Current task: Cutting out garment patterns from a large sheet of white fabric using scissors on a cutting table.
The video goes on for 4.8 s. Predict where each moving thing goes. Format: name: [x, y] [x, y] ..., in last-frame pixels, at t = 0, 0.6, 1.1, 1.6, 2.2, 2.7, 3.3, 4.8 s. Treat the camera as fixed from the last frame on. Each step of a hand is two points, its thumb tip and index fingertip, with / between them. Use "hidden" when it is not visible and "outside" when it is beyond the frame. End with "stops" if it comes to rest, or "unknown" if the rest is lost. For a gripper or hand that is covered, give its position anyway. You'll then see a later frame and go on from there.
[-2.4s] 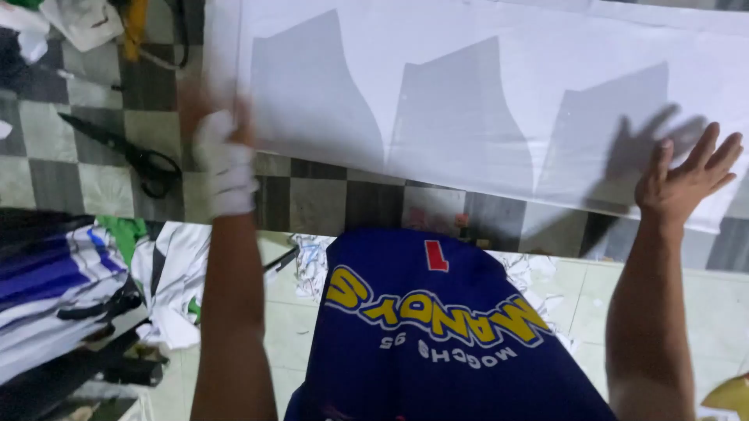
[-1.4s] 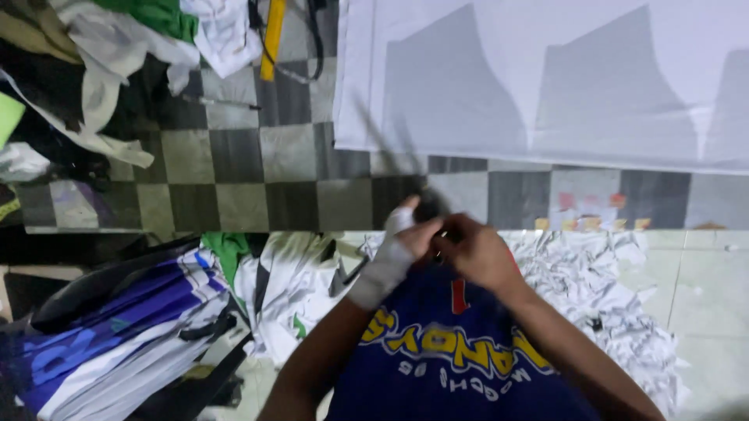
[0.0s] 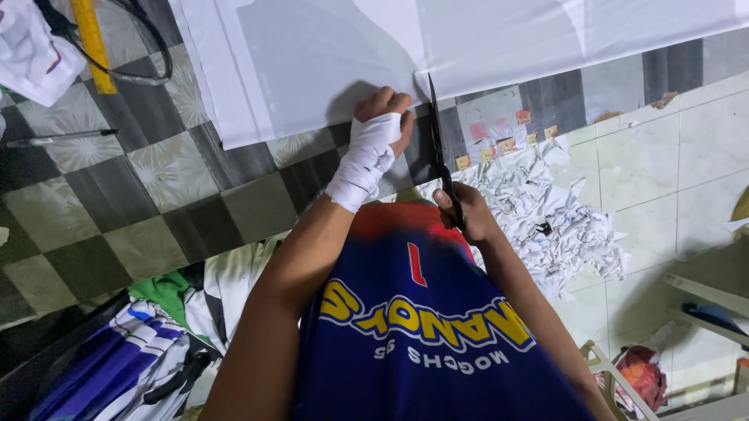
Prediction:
large black scissors: [441, 158] [441, 158] [446, 152] [449, 148] [451, 135] [451, 127] [456, 112] [439, 73]
right hand: [433, 189]/[440, 205] [433, 191]/[445, 207] [440, 182]/[453, 202] [442, 183]/[460, 201] [449, 169]/[467, 189] [454, 160]/[473, 178] [459, 146]/[476, 158] [452, 108]/[472, 117]

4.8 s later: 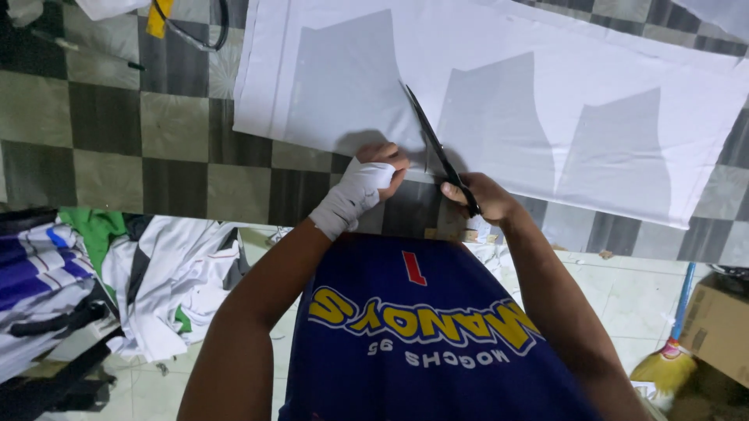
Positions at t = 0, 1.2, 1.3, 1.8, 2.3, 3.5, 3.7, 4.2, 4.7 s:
large black scissors: [440, 153] [421, 139] [418, 138] [412, 130] [405, 115] [400, 90] [400, 86] [414, 72] [458, 17]
left hand: [402, 171]/[399, 172] [402, 177]/[393, 176] [402, 175]/[394, 174] [397, 171]/[395, 165] [395, 170]/[395, 166] [390, 163]/[389, 158] [389, 156]/[386, 156] [389, 164]/[384, 165] [394, 171]/[386, 164]
right hand: [439, 184]/[452, 198] [413, 166]/[431, 187] [408, 166]/[425, 188] [398, 154]/[410, 182] [390, 136]/[400, 166] [387, 111]/[397, 142] [386, 109]/[399, 137] [409, 98]/[421, 125] [479, 40]/[505, 29]

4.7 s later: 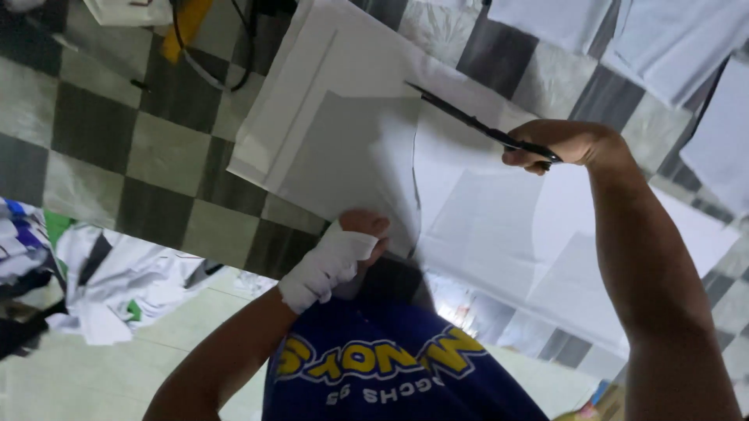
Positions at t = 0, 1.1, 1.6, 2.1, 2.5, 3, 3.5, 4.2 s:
large black scissors: [488, 131] [482, 93] [486, 92] [475, 93] [467, 94] [460, 99] [446, 99] [436, 98]
left hand: [386, 243]/[380, 234] [391, 242]/[386, 230] [392, 242]/[388, 228] [391, 240]/[387, 230] [392, 240]/[390, 227] stops
right hand: [501, 162]/[529, 160] [518, 120]/[532, 104] [526, 119]/[552, 96] [511, 122]/[537, 102] [506, 124]/[527, 105] [495, 130]/[520, 112] [484, 129]/[508, 112] [468, 128]/[496, 111]

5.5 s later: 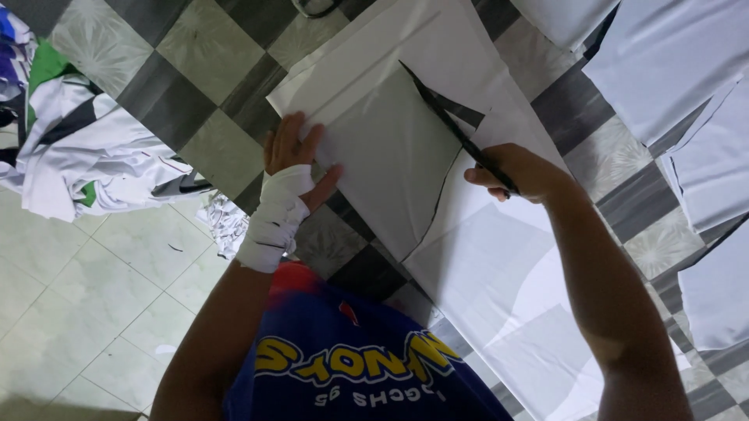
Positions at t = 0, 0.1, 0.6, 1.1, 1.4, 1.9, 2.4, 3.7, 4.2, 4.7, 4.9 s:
large black scissors: [462, 138] [459, 139] [455, 143] [457, 143] [453, 137] [462, 197] [269, 249] [233, 176] [255, 166] [269, 155] [279, 147]
left hand: [341, 168]/[320, 129] [341, 168]/[320, 129] [340, 168]/[319, 129] [339, 168]/[318, 129] [336, 168]/[318, 130] [296, 135]/[299, 122] [273, 122]/[280, 114] [274, 116]/[269, 113] stops
right hand: [465, 176]/[483, 184] [460, 177]/[479, 185] [449, 179]/[470, 189] [450, 179]/[475, 190] [446, 172]/[473, 183] [463, 245]/[479, 260] [241, 283]/[239, 288] [195, 172]/[184, 202] [217, 167]/[207, 196] [235, 155]/[224, 185] [245, 147]/[232, 179]

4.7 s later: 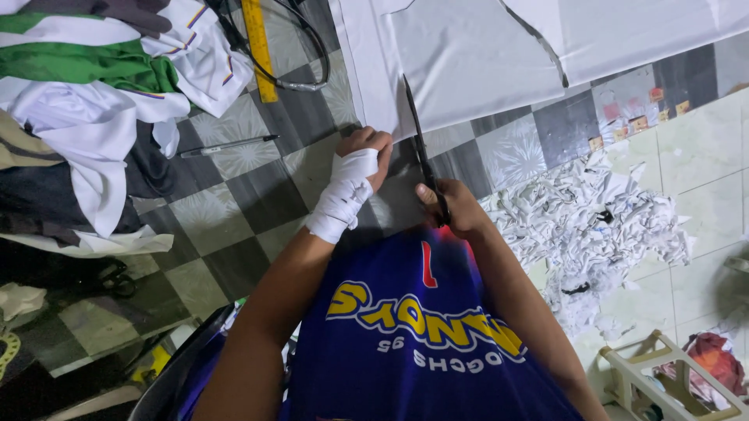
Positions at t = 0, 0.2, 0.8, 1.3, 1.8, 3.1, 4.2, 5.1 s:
large black scissors: [423, 158] [420, 146] [415, 130] [410, 113] [412, 101] [617, 185] [719, 101] [728, 98]
left hand: [389, 148]/[386, 148] [388, 150]/[386, 150] [387, 150]/[389, 147] [391, 147]/[386, 146] [388, 149]/[387, 145] [511, 130]/[516, 112] [574, 104]/[585, 88] [698, 75]/[714, 57]
right hand: [412, 183]/[430, 206] [411, 172]/[428, 197] [402, 157]/[421, 184] [397, 138]/[413, 170] [401, 125]/[416, 155] [625, 207]/[603, 223] [712, 124]/[701, 151] [722, 127]/[718, 146]

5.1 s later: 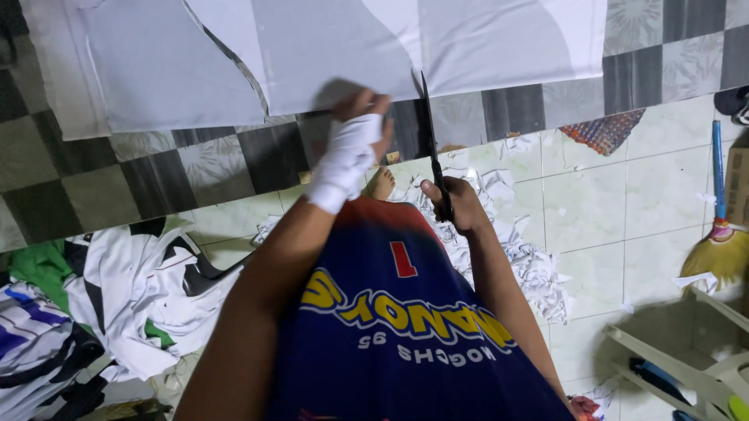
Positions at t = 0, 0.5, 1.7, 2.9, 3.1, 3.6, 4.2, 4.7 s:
large black scissors: [433, 154] [435, 155] [438, 140] [438, 114] [440, 109] [439, 100] [435, 85] [433, 77]
left hand: [385, 124]/[387, 109] [407, 119]/[407, 98] [408, 120]/[408, 105] [406, 124]/[408, 105] [406, 126]/[409, 108] [407, 129]/[411, 107] [408, 125]/[411, 105] [409, 123]/[409, 108]
right hand: [419, 181]/[433, 201] [422, 183]/[438, 203] [430, 168]/[448, 190] [435, 147]/[458, 165] [440, 139]/[461, 159] [442, 134]/[466, 151] [440, 116]/[462, 129] [442, 110]/[466, 118]

